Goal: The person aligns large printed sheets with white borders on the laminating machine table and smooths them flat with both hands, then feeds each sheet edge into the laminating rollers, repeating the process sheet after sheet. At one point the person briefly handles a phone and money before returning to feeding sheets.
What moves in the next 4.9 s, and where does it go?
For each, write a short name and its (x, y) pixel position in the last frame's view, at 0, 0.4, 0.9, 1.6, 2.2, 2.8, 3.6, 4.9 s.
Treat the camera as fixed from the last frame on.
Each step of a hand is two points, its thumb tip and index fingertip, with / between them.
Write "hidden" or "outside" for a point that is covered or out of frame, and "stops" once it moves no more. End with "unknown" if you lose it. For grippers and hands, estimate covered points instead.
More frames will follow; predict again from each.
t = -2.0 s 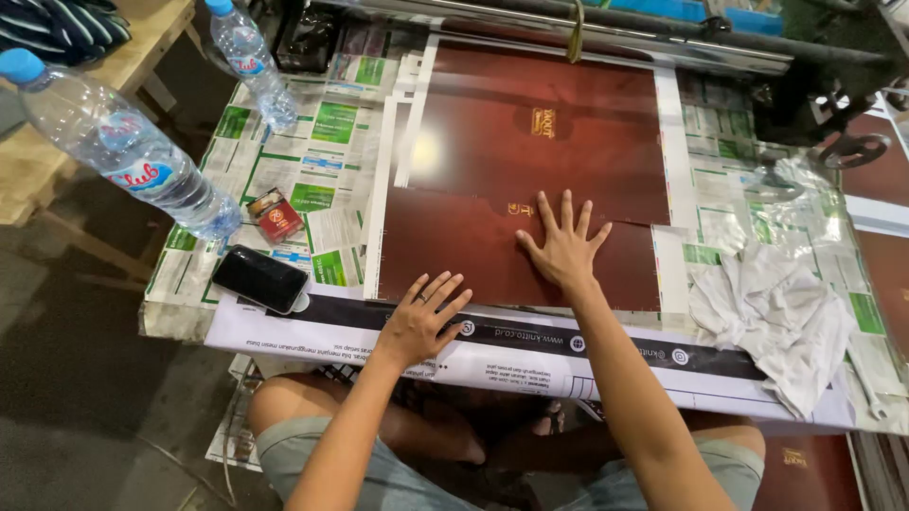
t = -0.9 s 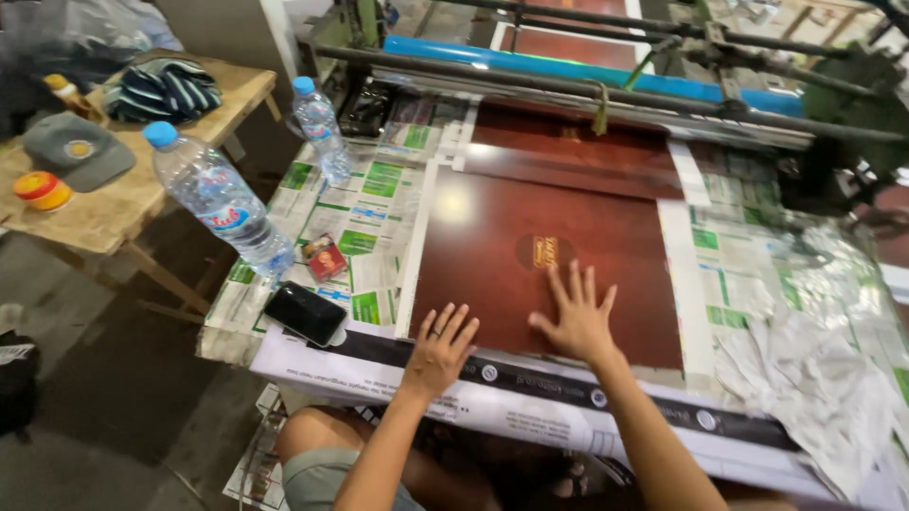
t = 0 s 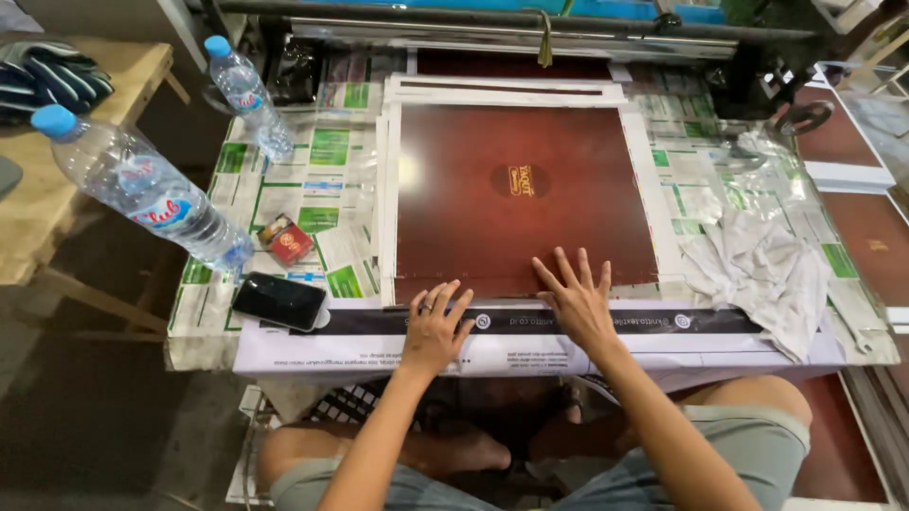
maroon printed sheet with white border: (520, 185) (543, 181) (554, 117) (531, 78) (541, 63) (541, 63) hidden hidden
maroon printed sheet with white border: hidden (536, 261) (536, 261) (536, 261) (536, 261) (546, 176) (525, 118) (524, 80)
left hand: (472, 323)/(468, 292) (465, 322)/(466, 288) (466, 319)/(464, 285) (457, 311)/(458, 281) (451, 304)/(450, 279) (468, 322)/(473, 292) (468, 326)/(470, 296) (461, 306)/(460, 280)
right hand: (538, 295)/(535, 260) (531, 281)/(541, 240) (528, 216)/(540, 178) (522, 181)/(535, 144) (557, 284)/(533, 258) (584, 253)/(565, 221) (520, 225)/(529, 183) (556, 297)/(535, 260)

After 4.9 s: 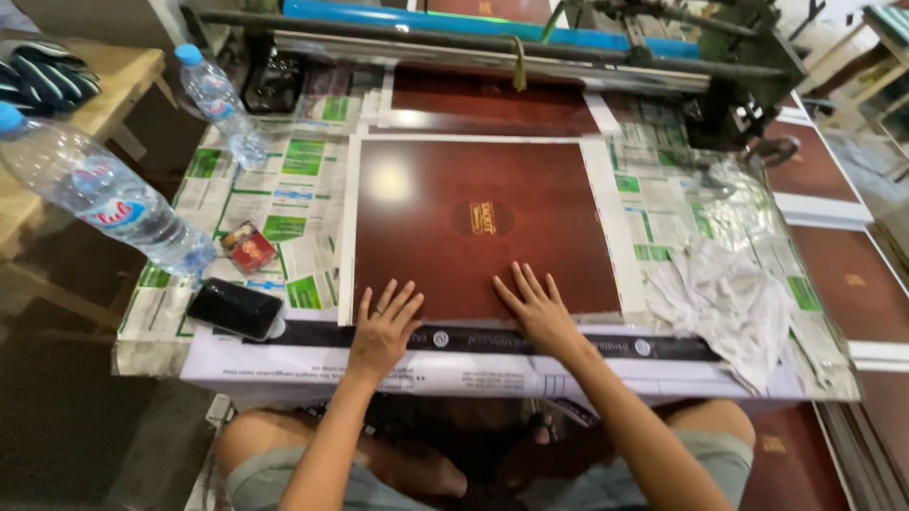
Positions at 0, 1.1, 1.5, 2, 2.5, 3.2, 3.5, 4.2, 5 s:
maroon printed sheet with white border: (483, 221) (487, 194) (491, 155) (489, 123) (491, 106) (493, 92) (493, 92) hidden hidden
maroon printed sheet with white border: hidden (474, 286) (474, 286) (474, 286) (474, 286) (489, 219) (484, 213) (489, 166) (479, 101)
left hand: (419, 322)/(419, 295) (435, 340)/(434, 308) (404, 326)/(432, 305) (410, 317)/(418, 287) (410, 316)/(418, 290) (416, 325)/(423, 303) (420, 331)/(432, 314) (433, 333)/(443, 304) (424, 324)/(435, 298)
right hand: (518, 316)/(497, 278) (501, 301)/(501, 266) (490, 265)/(502, 223) (492, 221)/(502, 185) (485, 204)/(503, 168) (520, 305)/(509, 275) (523, 283)/(519, 270) (492, 281)/(504, 240) (494, 201)/(504, 167)

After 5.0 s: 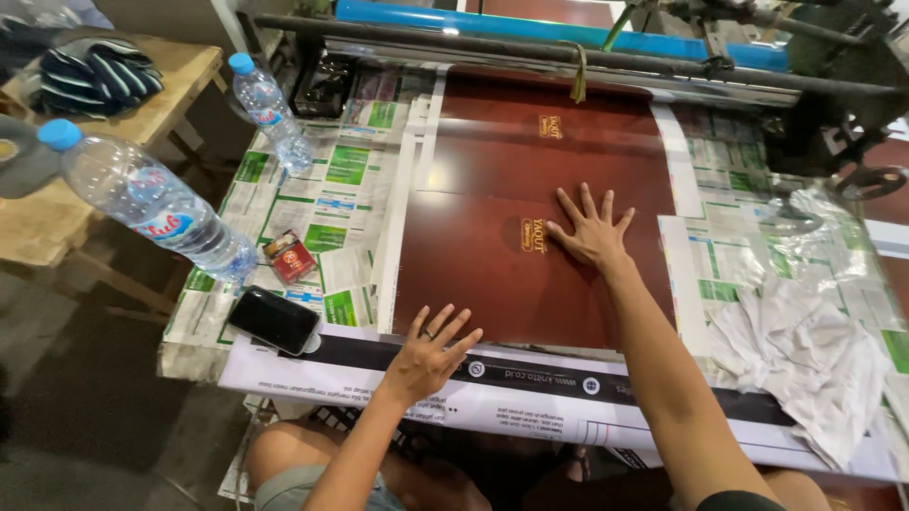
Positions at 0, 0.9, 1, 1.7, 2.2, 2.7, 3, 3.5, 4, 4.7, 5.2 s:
maroon printed sheet with white border: (548, 133) (606, 173) (606, 173) hidden hidden hidden hidden hidden hidden hidden hidden
maroon printed sheet with white border: (528, 263) (532, 248) (539, 246) (561, 279) (556, 228) (559, 176) (554, 158) (554, 129) (560, 124) (560, 124) hidden
maroon printed sheet with white border: hidden hidden hidden (526, 278) (526, 278) (526, 278) (526, 278) (526, 278) (526, 278) (547, 217) (551, 165)
left hand: (464, 355)/(478, 329) (505, 408)/(466, 365) outside/(486, 462) (404, 311)/(376, 272) outside (467, 315)/(462, 275) (457, 331)/(456, 297) (458, 331)/(456, 296) (457, 330)/(454, 301) (465, 354)/(464, 316) (464, 355)/(464, 317)
right hand: (547, 226)/(561, 189) (566, 340)/(548, 309) (585, 329)/(560, 301) (598, 356)/(581, 325) (556, 334)/(558, 297) (547, 285)/(559, 245) (549, 263)/(558, 225) (547, 230)/(559, 193) (525, 351)/(532, 293) (527, 331)/(544, 288) (529, 266)/(547, 226)

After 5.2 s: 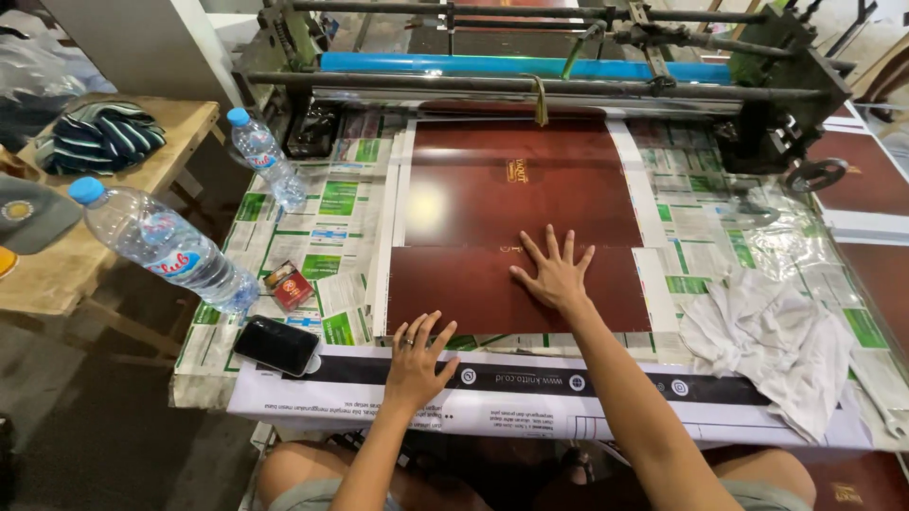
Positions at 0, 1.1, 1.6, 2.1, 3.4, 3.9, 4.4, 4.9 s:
maroon printed sheet with white border: (517, 175) (518, 145) (521, 138) (521, 138) hidden hidden hidden hidden
maroon printed sheet with white border: (504, 288) (504, 288) (504, 288) (524, 235) (520, 164) (518, 146) (518, 137) (518, 137)
maroon printed sheet with white border: hidden hidden hidden (509, 296) (509, 296) (509, 296) (509, 296) (515, 232)
left hand: (457, 358)/(453, 322) (451, 348)/(452, 322) (434, 337)/(438, 316) (460, 351)/(461, 326) (457, 345)/(460, 317) (452, 342)/(452, 310) (455, 348)/(456, 319) (473, 369)/(470, 331)
right hand: (511, 271)/(524, 232) (513, 232)/(525, 198) (518, 345)/(524, 293) (545, 298)/(538, 275) (516, 260)/(533, 222) (517, 232)/(533, 197) (544, 339)/(530, 297) (532, 335)/(537, 300)

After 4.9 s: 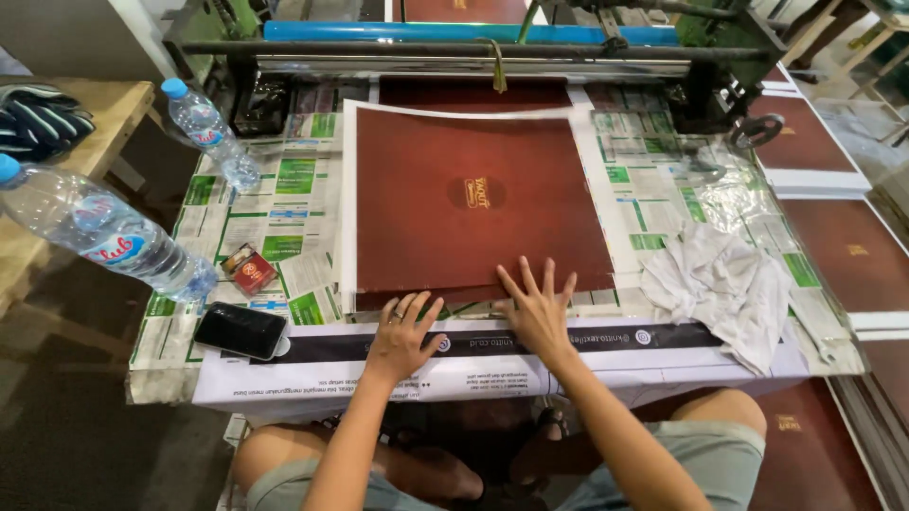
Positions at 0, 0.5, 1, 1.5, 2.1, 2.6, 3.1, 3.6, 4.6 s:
maroon printed sheet with white border: (477, 193) (473, 148) (475, 138) (471, 114) (476, 106) (476, 106) hidden hidden hidden
maroon printed sheet with white border: hidden (468, 220) (468, 220) (468, 220) (468, 220) (480, 205) (468, 155) (473, 140) (476, 94)
left hand: (443, 338)/(437, 300) (443, 335)/(438, 298) (444, 334)/(439, 300) (435, 329)/(437, 297) (415, 321)/(425, 298) (436, 336)/(442, 310) (448, 340)/(442, 305) stops
right hand: (499, 301)/(502, 267) (482, 256)/(494, 215) (484, 237)/(497, 200) (480, 208)/(492, 172) (478, 314)/(485, 259) (518, 264)/(508, 245) (484, 265)/(494, 222) (483, 250)/(494, 208) (487, 306)/(493, 252)

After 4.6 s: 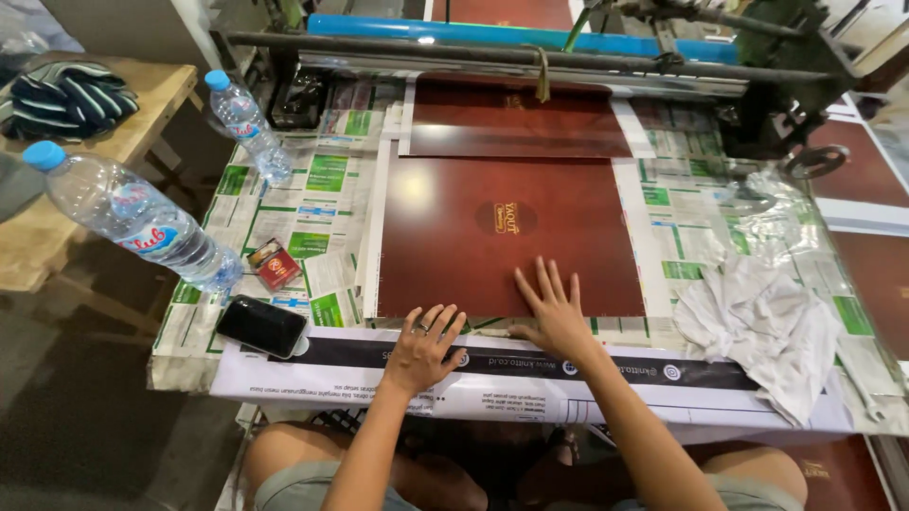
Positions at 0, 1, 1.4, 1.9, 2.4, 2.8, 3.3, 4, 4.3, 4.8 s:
maroon printed sheet with white border: (507, 224) (517, 178) (517, 152) (516, 136) (517, 128) (515, 106) (515, 106) hidden hidden hidden
maroon printed sheet with white border: hidden (510, 231) (510, 231) (510, 231) (510, 231) (510, 231) (515, 200) (517, 165) (515, 140) (513, 119)
right hand: (510, 321)/(520, 267) (510, 285)/(525, 244) (511, 248)/(526, 211) (509, 223)/(524, 188) (513, 206)/(530, 171) (501, 306)/(514, 251) (535, 274)/(531, 252) (507, 277)/(517, 240) (508, 246)/(517, 210) (505, 213)/(515, 179)

